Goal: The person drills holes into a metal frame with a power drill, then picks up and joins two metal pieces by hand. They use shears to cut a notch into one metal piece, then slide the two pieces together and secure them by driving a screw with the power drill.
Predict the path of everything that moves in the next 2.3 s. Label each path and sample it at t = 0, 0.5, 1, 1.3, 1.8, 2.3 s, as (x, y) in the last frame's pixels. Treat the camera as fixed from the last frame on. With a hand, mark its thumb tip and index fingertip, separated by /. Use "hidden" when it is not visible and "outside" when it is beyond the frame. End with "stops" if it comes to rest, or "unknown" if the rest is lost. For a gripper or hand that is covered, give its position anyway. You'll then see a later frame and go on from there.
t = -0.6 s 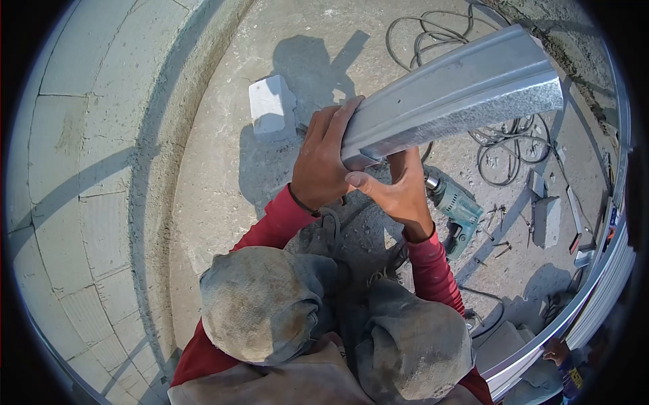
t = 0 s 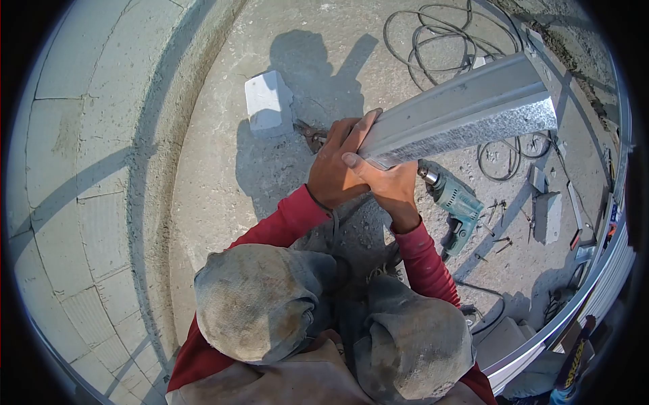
joined silver metal channel pieces: (431, 124) (297, 113) (307, 113) (319, 125) (336, 112) (241, 195)
left hand: (380, 175)/(374, 109) (301, 122)/(328, 93) (318, 122)/(327, 100) (329, 134)/(339, 118) (348, 125)/(357, 120) (253, 221)/(222, 197)
right hand: (345, 158)/(363, 132) (354, 148)/(348, 135) (317, 197)/(356, 138) (327, 202)/(361, 158) (330, 189)/(363, 143) (293, 152)/(287, 124)

